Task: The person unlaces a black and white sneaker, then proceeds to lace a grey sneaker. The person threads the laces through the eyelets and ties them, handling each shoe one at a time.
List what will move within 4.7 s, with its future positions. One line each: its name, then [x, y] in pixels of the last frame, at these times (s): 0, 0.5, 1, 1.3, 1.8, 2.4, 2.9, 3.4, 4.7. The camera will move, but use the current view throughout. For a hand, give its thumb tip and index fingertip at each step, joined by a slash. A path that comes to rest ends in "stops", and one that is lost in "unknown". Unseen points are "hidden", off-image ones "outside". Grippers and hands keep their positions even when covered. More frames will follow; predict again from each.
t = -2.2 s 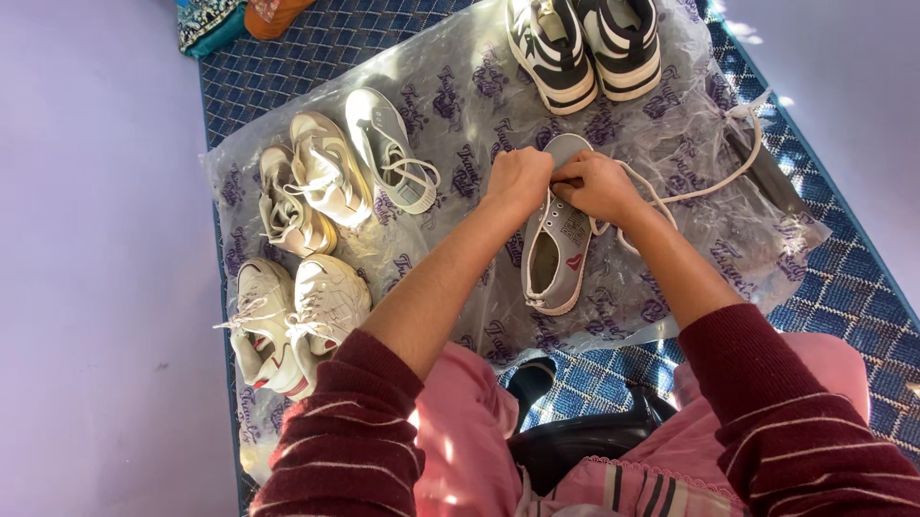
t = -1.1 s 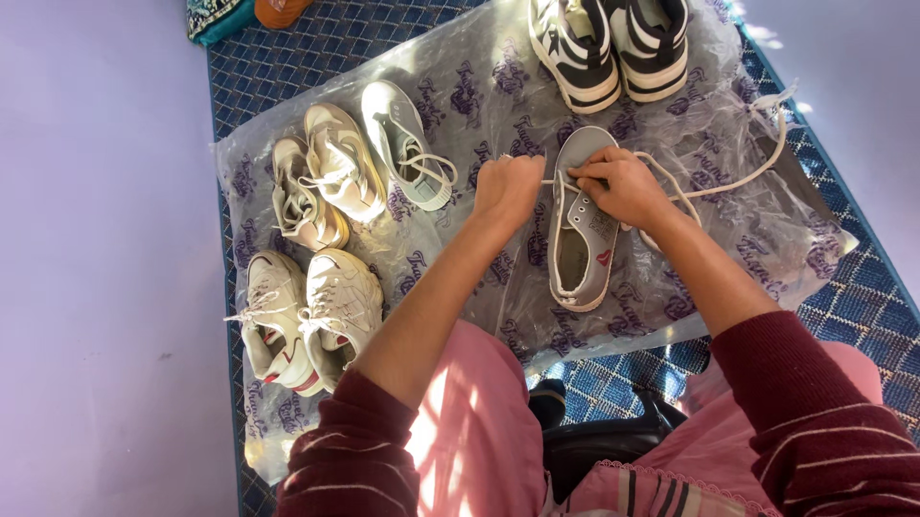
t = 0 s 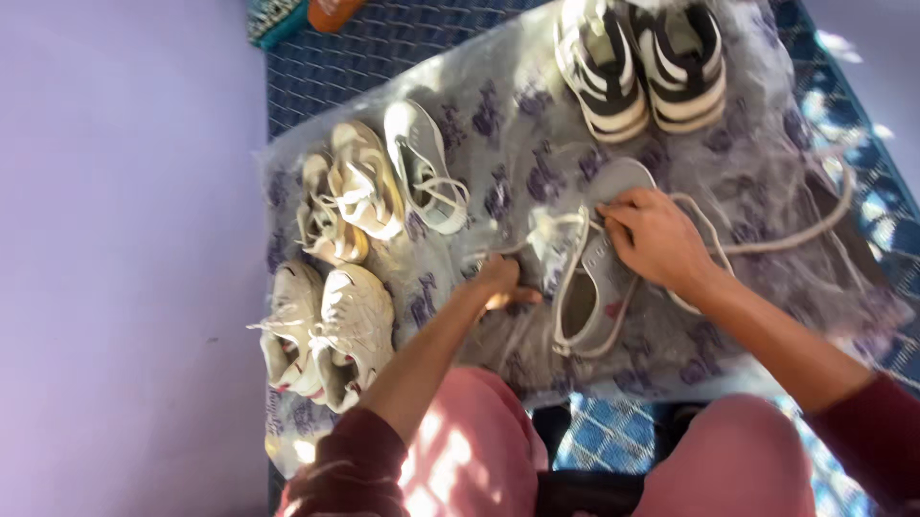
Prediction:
grey canvas sneaker: [599, 266] [610, 265] [604, 276] [603, 282] [606, 279] [598, 248] [596, 265] [598, 270] [579, 290]
white shoelace: [712, 247] [717, 245] [717, 261] [716, 271] [719, 270] [704, 227] [691, 233] [708, 254] [681, 261]
left hand: [541, 302]/[509, 275] [546, 302]/[526, 290] [552, 305]/[520, 275] [551, 300]/[523, 271] [551, 297]/[529, 275] [527, 292]/[522, 287] [540, 309]/[542, 306] [530, 310]/[537, 296] [551, 259]/[545, 258]
right hand: [613, 227]/[604, 215] [614, 215]/[607, 206] [614, 227]/[606, 217] [613, 234]/[607, 222] [616, 232]/[610, 220] [613, 202]/[606, 189] [608, 221]/[598, 206] [608, 227]/[601, 214] [590, 252]/[577, 233]

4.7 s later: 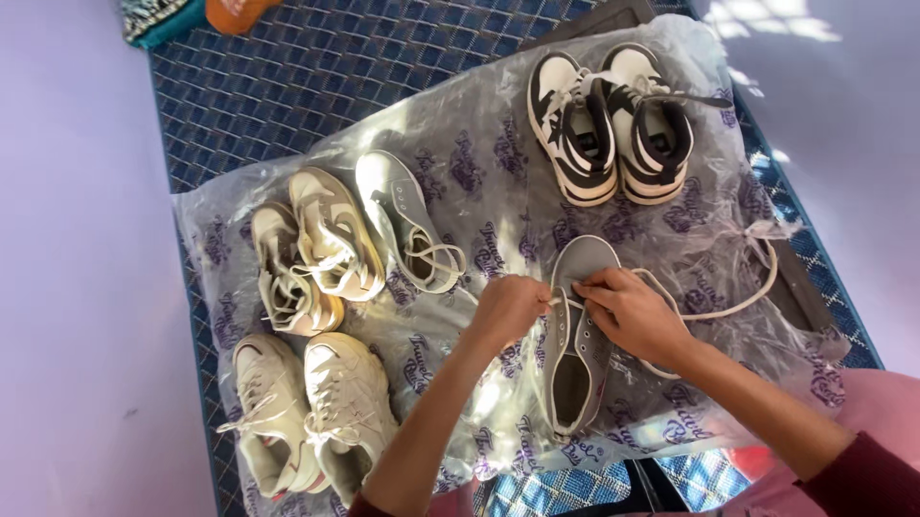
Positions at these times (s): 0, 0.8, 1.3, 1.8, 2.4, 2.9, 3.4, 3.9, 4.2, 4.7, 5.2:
grey canvas sneaker: [579, 339] [595, 344] [581, 328] [581, 328] [583, 322] stops
white shoelace: [676, 316] [699, 325] [644, 338] [639, 336] [640, 341] [575, 302] [579, 295] [587, 317] [619, 305] [654, 310] [648, 324]
left hand: [550, 310]/[543, 307] [487, 305]/[496, 310] [552, 303]/[547, 288] [541, 293]/[537, 291] [521, 300]/[515, 296] [504, 300]/[498, 286] [528, 282]/[532, 287] [533, 241]/[541, 237] [621, 237]/[626, 226] [674, 208]/[672, 202] [654, 209]/[654, 198]
right hand: [592, 307]/[577, 287] [588, 321]/[580, 292] [608, 305]/[600, 281] [607, 298]/[609, 290] [599, 286]/[564, 267] [599, 293]/[561, 270] [623, 300]/[621, 279] [616, 281]/[625, 281] [633, 272]/[659, 254] [748, 207]/[731, 182] [756, 198]/[745, 174]

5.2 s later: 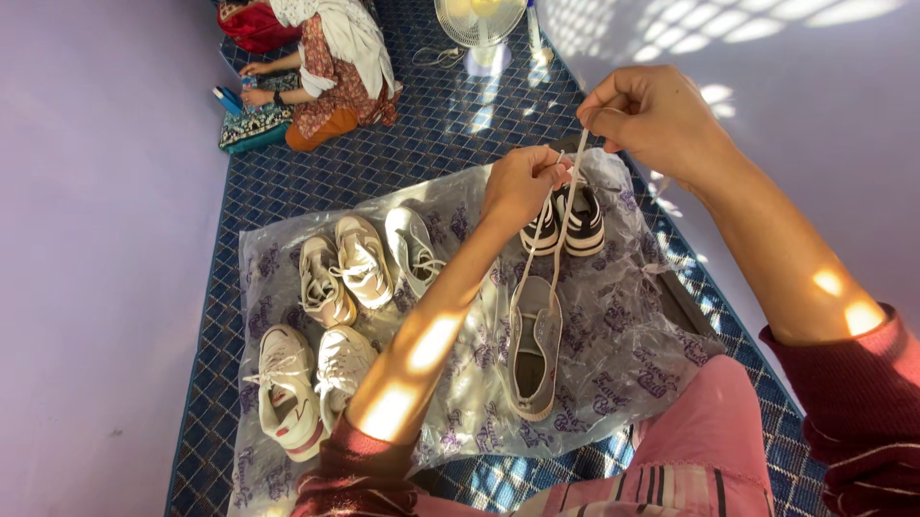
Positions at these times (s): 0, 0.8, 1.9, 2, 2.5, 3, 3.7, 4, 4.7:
grey canvas sneaker: [535, 348] [545, 313] [540, 353] [540, 353] [540, 353] [540, 353] [540, 353] [540, 353] [546, 291]
white shoelace: [565, 223] [545, 244] [554, 275] [554, 289] [549, 253] [552, 248] [570, 304] [549, 287] [534, 271]
left hand: [567, 163]/[568, 163] [526, 274]/[521, 284] [542, 259]/[540, 266] [551, 248]/[551, 253] [547, 176]/[546, 180] [529, 156]/[523, 158] [516, 207]/[509, 201] [538, 275]/[523, 286] [499, 258]/[500, 264]
right hand: [591, 119]/[591, 118] [546, 289]/[572, 281] [551, 278]/[554, 285] [565, 262]/[559, 271] [568, 166]/[570, 170] [553, 145]/[547, 138] [612, 194]/[608, 190] [572, 263]/[589, 270] [552, 272]/[570, 270]

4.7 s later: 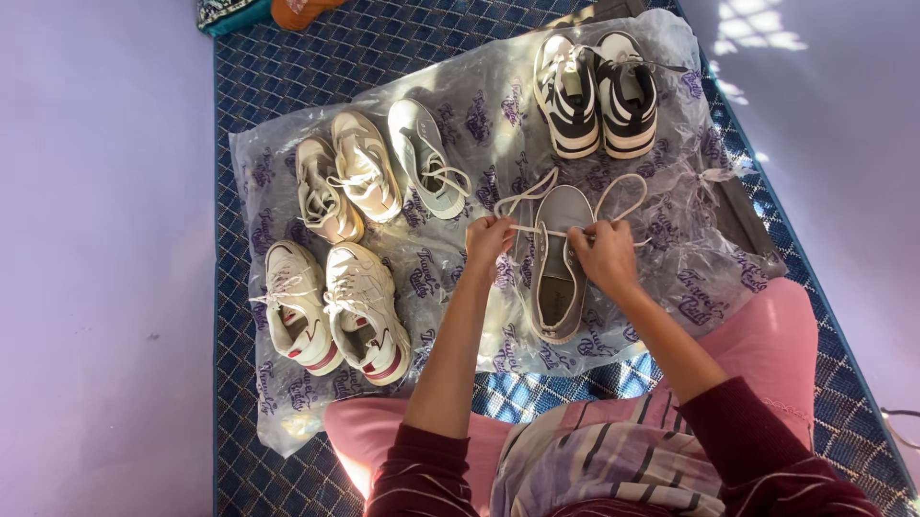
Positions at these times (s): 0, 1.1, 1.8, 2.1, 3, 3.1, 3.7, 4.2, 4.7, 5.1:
grey canvas sneaker: [561, 264] [550, 400] [550, 400] [550, 400] [550, 400] [550, 400] [540, 287] [547, 267] stops
white shoelace: [546, 231] [578, 243] [566, 211] [566, 215] [604, 293] [606, 293] [576, 266] [538, 237] [531, 232] [531, 233]
left hand: [507, 216]/[508, 222] [542, 83]/[541, 95] [548, 33]/[568, 52] [562, 33]/[578, 56] [535, 161]/[536, 167] [537, 181]/[538, 182] [532, 241]/[515, 210] [535, 242]/[526, 246] [522, 242]/[525, 247] [526, 239]/[528, 248]
right hand: [568, 237]/[589, 233] [590, 110]/[596, 107] [562, 61]/[565, 45] [571, 59]/[580, 27] [598, 154]/[603, 145] [602, 175]/[609, 172] [571, 227]/[574, 222] [547, 239]/[547, 229] [540, 245]/[542, 243] [542, 248]/[539, 243]

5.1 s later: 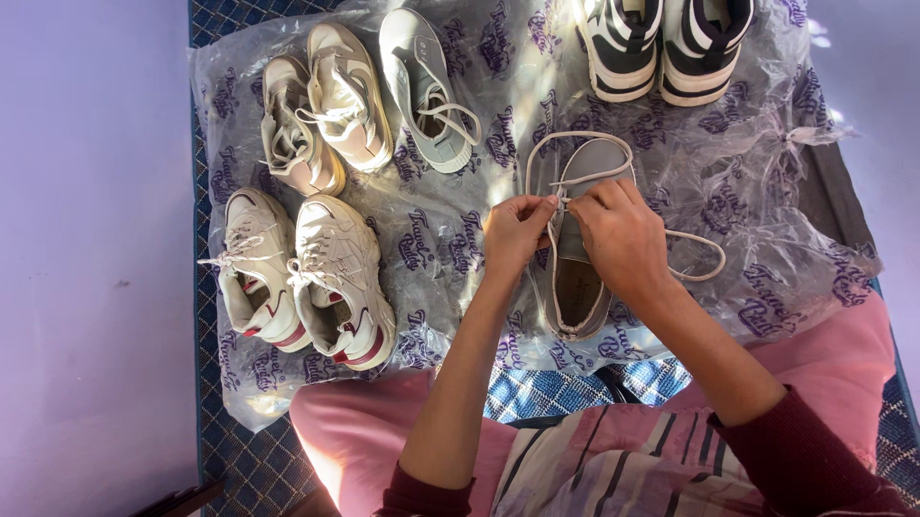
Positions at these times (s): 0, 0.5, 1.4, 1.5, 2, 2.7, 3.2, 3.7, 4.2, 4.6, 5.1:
white shoelace: [563, 190] [569, 196] [576, 202] [575, 198] [575, 200] [574, 200] [567, 196] [567, 197] [567, 198] [544, 198] [530, 177]
left hand: [555, 196]/[556, 206] [558, 210]/[558, 208] [547, 207]/[548, 200] [536, 197]/[535, 198] [545, 209]/[550, 193] [545, 208]/[549, 191] [517, 192]/[518, 183] [527, 188]/[528, 180] [534, 197]/[536, 195] [469, 199]/[474, 193] [588, 210]/[566, 200]
right hand: [577, 214]/[573, 207] [586, 209]/[594, 188] [627, 213]/[590, 187] [629, 215]/[590, 184] [632, 214]/[592, 178] [630, 211]/[593, 179] [625, 210]/[592, 177] [627, 210]/[592, 175] [630, 211]/[592, 174] [631, 211]/[590, 172] [623, 194]/[599, 171]

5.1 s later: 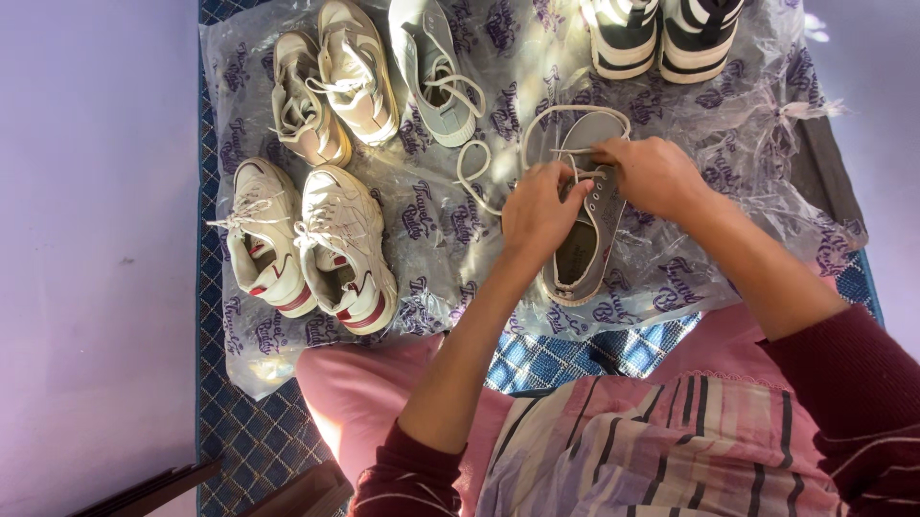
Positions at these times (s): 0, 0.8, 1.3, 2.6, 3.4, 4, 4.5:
white shoelace: [532, 151] [553, 178] [561, 173] [581, 178] [604, 180] [598, 173] [594, 174]
left hand: [587, 183]/[567, 174] [574, 122]/[561, 84] [581, 143]/[581, 103] [594, 181]/[587, 176] [598, 190]/[594, 186] stops
right hand: [621, 170]/[598, 149] [576, 88]/[575, 84] [595, 128]/[596, 120] [618, 194]/[614, 175] [627, 199]/[624, 167] [614, 181]/[612, 178] [612, 188]/[614, 180]

